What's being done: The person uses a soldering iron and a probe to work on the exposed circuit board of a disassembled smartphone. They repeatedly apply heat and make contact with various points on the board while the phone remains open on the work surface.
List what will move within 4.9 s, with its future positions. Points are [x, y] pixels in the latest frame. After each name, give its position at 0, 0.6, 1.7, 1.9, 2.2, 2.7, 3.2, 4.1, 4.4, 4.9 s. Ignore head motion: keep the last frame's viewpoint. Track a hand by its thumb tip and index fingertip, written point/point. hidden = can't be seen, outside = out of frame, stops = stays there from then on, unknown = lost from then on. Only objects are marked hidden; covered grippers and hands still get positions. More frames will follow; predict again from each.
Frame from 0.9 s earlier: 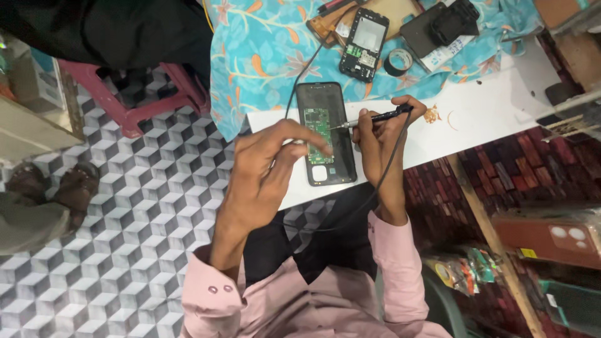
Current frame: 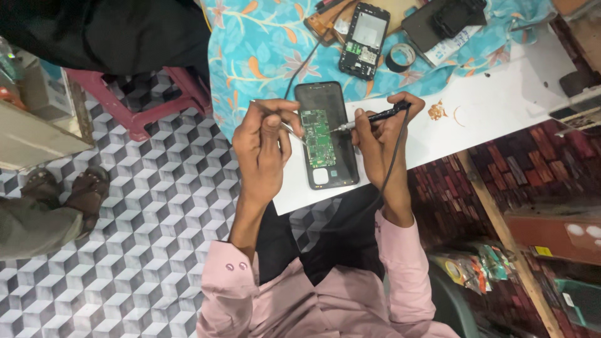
thin metal probe: [282, 124] [286, 125] [280, 112] [279, 112] [289, 116] [285, 117] [287, 118] stops
left hand: [271, 113]/[292, 107] [282, 116]/[296, 114] [288, 110]/[289, 94] [290, 112]/[295, 101] [298, 118]/[303, 114] [293, 117]/[301, 122] [297, 116]/[301, 123] stops
right hand: [360, 110]/[389, 100] [362, 112]/[385, 101] [362, 113]/[388, 104] [363, 111]/[389, 101] [362, 110]/[390, 100] [357, 113]/[383, 101] [354, 114]/[383, 102] [355, 118]/[380, 104] [354, 117]/[381, 104] [354, 121]/[376, 106]

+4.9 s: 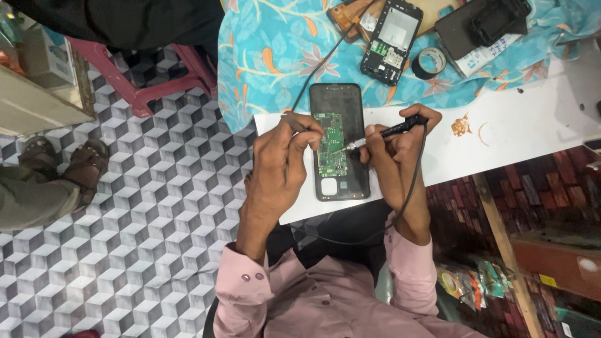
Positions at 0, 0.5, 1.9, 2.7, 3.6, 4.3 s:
right hand: [370, 130]/[396, 116] [374, 131]/[402, 116] [371, 133]/[402, 118] [365, 137]/[397, 118] [358, 141]/[390, 124] [360, 140]/[393, 124]

